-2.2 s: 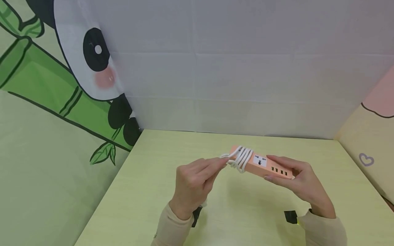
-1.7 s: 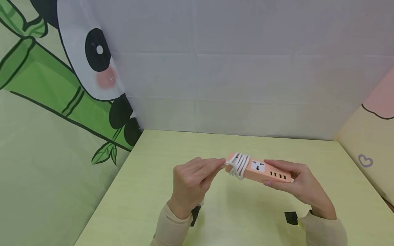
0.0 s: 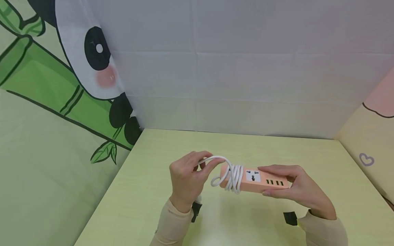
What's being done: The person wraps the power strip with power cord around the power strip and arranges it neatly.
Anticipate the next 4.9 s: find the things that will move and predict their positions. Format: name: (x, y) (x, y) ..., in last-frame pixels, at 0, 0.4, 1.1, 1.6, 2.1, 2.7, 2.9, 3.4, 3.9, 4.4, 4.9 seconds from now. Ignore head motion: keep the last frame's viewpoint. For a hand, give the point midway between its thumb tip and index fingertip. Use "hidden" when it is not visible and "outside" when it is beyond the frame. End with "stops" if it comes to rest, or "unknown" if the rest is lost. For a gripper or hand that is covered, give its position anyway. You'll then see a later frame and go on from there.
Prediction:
peach power strip with white cord: (253, 179) (251, 184) (248, 186) (252, 184) (251, 187) (254, 188) (254, 188) (253, 187) (255, 186) (259, 181) (263, 173)
left hand: (212, 160) (213, 162) (213, 163) (220, 163) (222, 166) (227, 167) (228, 166) (227, 167) (229, 167) (234, 167) (239, 173)
right hand: (257, 180) (255, 184) (252, 185) (256, 183) (256, 185) (259, 185) (259, 184) (258, 185) (259, 183) (264, 179) (268, 173)

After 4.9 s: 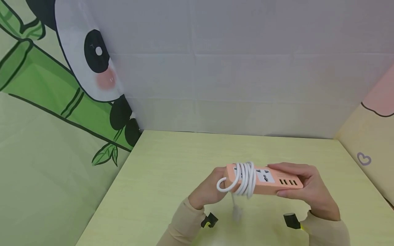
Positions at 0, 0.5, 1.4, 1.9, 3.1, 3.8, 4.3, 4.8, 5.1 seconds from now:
peach power strip with white cord: (263, 179) (265, 174) (265, 168) (266, 166) (265, 161) (265, 159) (268, 157) stops
left hand: (239, 178) (239, 179) (240, 175) (240, 180) (242, 184) (241, 185) (241, 185) (240, 186) (239, 187)
right hand: (269, 178) (271, 172) (270, 168) (271, 165) (270, 162) (270, 160) stops

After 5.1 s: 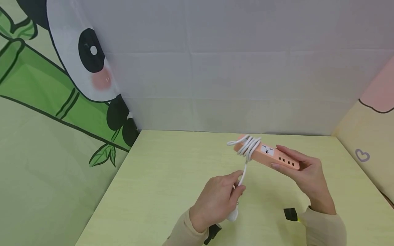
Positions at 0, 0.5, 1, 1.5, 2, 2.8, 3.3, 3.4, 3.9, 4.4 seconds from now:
peach power strip with white cord: (266, 154) (265, 154) (264, 154) (263, 155) (262, 155) (262, 155) (258, 158) (257, 159) (254, 161) (253, 164)
left hand: (237, 187) (238, 178) (237, 181) (237, 176) (238, 174) (231, 167) (230, 170) (228, 170) (223, 168) (223, 167)
right hand: (271, 156) (269, 156) (268, 156) (266, 156) (266, 156) (266, 157) (262, 160) (261, 161) (258, 163) (257, 164)

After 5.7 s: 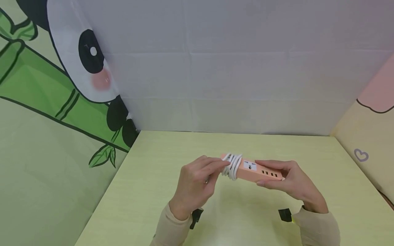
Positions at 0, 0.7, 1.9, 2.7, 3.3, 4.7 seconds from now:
peach power strip with white cord: (250, 169) (248, 173) (250, 176) (248, 178) (248, 178) (246, 182)
left hand: (218, 166) (215, 165) (212, 155) (212, 152) (213, 153) (219, 157)
right hand: (253, 171) (252, 174) (254, 177) (252, 179) stops

